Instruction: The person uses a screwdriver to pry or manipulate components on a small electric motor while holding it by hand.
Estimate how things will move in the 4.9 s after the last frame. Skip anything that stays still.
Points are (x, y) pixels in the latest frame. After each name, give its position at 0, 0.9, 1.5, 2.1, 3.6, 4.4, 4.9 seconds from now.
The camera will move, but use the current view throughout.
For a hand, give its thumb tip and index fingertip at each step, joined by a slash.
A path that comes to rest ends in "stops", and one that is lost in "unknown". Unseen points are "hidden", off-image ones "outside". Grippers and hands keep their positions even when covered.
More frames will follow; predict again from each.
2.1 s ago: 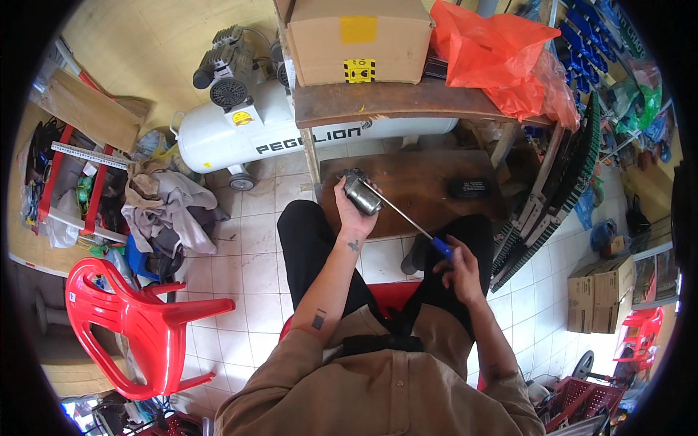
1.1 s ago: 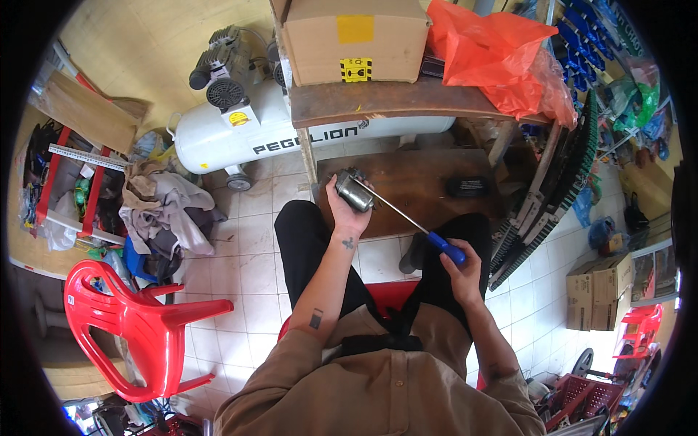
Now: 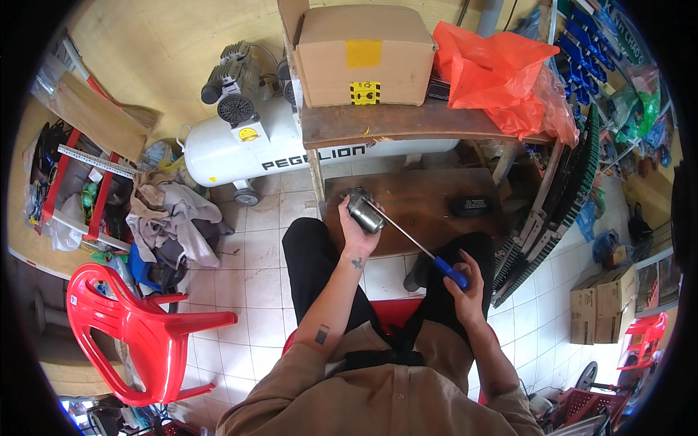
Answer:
right hand: (454, 272)/(460, 252) (453, 272)/(446, 261) (440, 278)/(446, 264) (448, 272)/(452, 266) (458, 266)/(446, 261) (455, 269)/(443, 267) (456, 265)/(443, 267)

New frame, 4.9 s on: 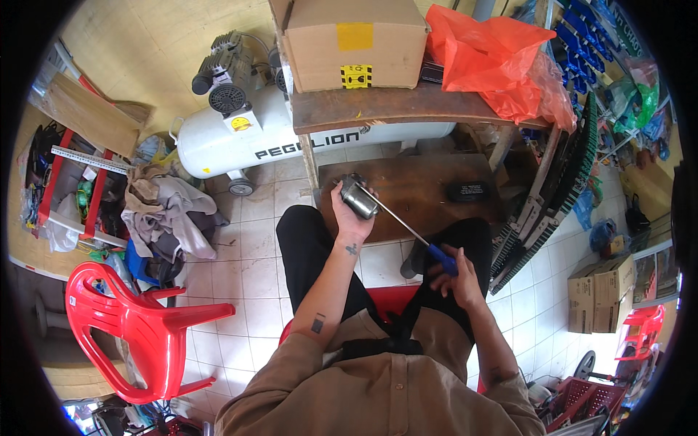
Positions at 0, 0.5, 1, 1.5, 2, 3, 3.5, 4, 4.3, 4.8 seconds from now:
long blue-handled screwdriver: (408, 228) (409, 226) (408, 227) (408, 230) (409, 228) (416, 228) (415, 231) (426, 188) (431, 192) (417, 190)
left hand: (340, 182)/(356, 181) (336, 181)/(353, 180) (336, 181)/(354, 180) (339, 181)/(357, 181) (340, 181)/(357, 181) (357, 183)/(360, 182) (360, 186)/(360, 184) (359, 184)/(357, 182) (362, 187)/(360, 183) (366, 188)/(366, 185)
right hand: (453, 251)/(440, 254) (439, 262)/(442, 249) (450, 256)/(446, 246) (451, 255)/(438, 253) (447, 256)/(443, 246) (453, 252)/(450, 244) (456, 254)/(448, 249) (425, 208)/(429, 201) (426, 212)/(433, 204) (383, 193)/(385, 183)

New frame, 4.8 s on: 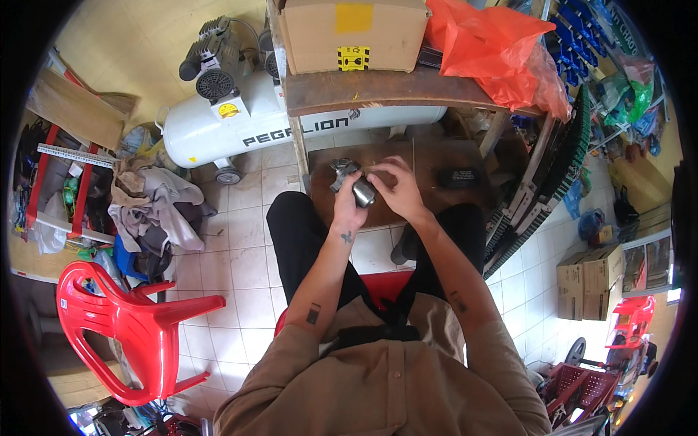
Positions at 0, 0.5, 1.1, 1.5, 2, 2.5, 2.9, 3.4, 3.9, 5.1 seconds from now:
long blue-handled screwdriver: (414, 167) (414, 167) (414, 167) (414, 167) (414, 167) (414, 167) (414, 167) (414, 167) (420, 178) (428, 196)
small screw: hidden (362, 170) (365, 173) (362, 172) (407, 172) (405, 195) (403, 194) (404, 194) hidden hidden
left hand: (357, 173)/(357, 170) (352, 170)/(361, 167) (340, 170)/(357, 166) (340, 171)/(357, 168) (334, 171)/(352, 165) (330, 172)/(348, 166) unknown
right hand: (375, 178)/(376, 168) (367, 176)/(367, 170) (367, 178)/(371, 175) (363, 178)/(369, 175) (405, 175)/(409, 179) (405, 197)/(409, 198) (402, 196)/(407, 198) (405, 195)/(410, 195) (417, 193)/(422, 195) (426, 245)/(424, 245)

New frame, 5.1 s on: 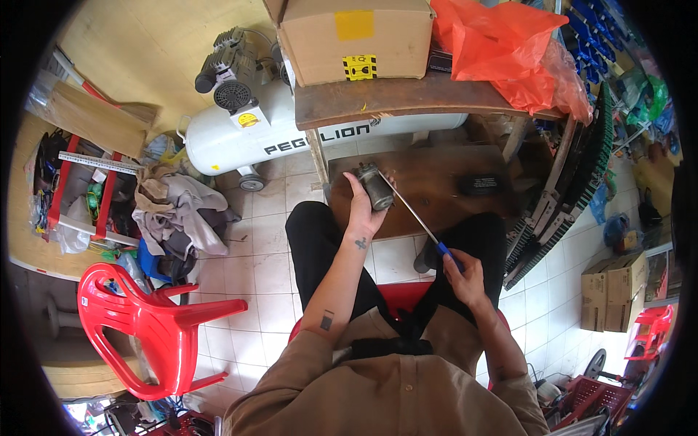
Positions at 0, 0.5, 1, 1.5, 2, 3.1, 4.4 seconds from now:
right hand: (444, 256)/(443, 256) (442, 255)/(442, 254) (442, 261)/(443, 246) (440, 259)/(426, 277) (435, 261)/(434, 270) (461, 246)/(463, 232) (464, 244)/(469, 224)

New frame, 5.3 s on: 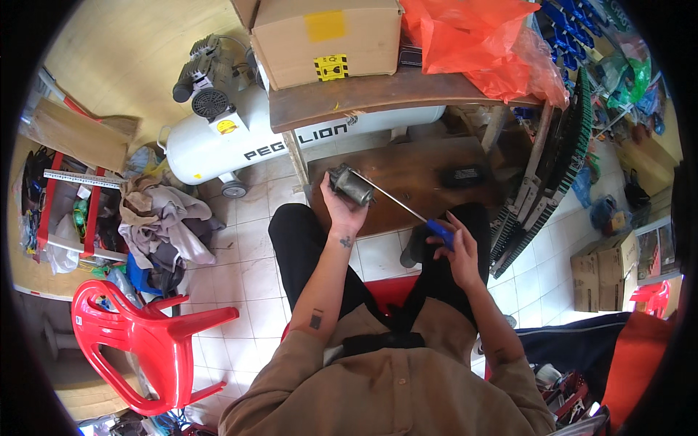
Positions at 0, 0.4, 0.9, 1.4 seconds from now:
right hand: (453, 230)/(447, 215) (441, 237)/(446, 215) stops

